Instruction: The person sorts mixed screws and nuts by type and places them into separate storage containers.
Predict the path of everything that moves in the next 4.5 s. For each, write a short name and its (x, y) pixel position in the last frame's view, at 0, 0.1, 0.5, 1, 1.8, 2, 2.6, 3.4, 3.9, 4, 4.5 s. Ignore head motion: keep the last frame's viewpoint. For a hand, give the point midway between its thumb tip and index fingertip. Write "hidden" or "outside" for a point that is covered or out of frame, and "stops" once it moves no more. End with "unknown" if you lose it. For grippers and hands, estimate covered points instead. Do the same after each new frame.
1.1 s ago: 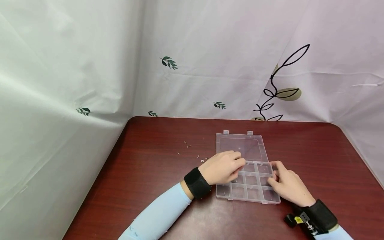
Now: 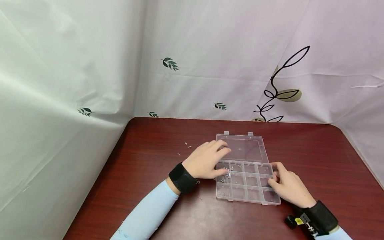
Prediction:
left hand: (231, 162) (223, 160) (194, 154) (181, 157) (180, 156) (183, 156) (223, 164) (244, 171) (215, 156) (210, 154) (202, 156)

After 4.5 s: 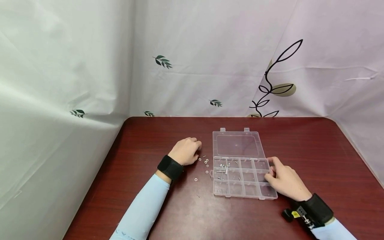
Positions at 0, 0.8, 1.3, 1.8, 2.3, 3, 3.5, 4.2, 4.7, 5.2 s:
left hand: (198, 153) (196, 155) (197, 156) (211, 158) (233, 165) (240, 171) (227, 156) (208, 157) (205, 157) (203, 156)

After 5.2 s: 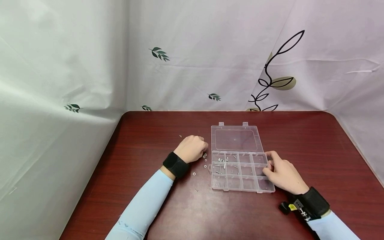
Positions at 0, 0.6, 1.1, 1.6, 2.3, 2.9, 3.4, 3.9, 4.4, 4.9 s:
left hand: (201, 151) (220, 155) (235, 161) (243, 166) (220, 170) (199, 188) (198, 189) (200, 190) (214, 176) (232, 167)

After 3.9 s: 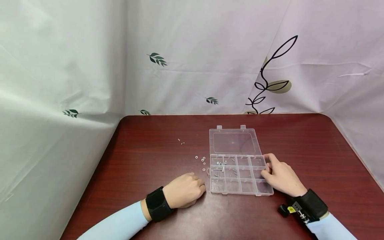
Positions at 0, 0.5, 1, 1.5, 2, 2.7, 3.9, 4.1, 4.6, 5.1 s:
left hand: (199, 193) (212, 179) (230, 170) (234, 169) (216, 167) (195, 178) (210, 178) (219, 179) (235, 183) (241, 182)

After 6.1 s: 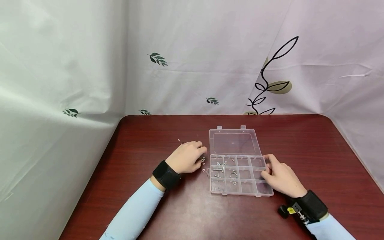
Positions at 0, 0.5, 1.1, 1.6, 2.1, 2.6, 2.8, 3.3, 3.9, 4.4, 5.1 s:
left hand: (202, 158) (196, 159) (205, 161) (227, 180) (239, 189) (225, 166) (213, 157) (205, 159) (202, 160) (199, 159) (217, 168)

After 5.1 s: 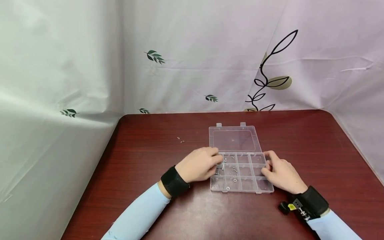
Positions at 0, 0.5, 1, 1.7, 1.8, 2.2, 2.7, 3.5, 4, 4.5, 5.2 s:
left hand: (217, 166) (230, 181) (238, 181) (208, 156) (205, 156) (202, 159) (201, 158) (223, 173) (228, 180) (236, 180) (213, 157)

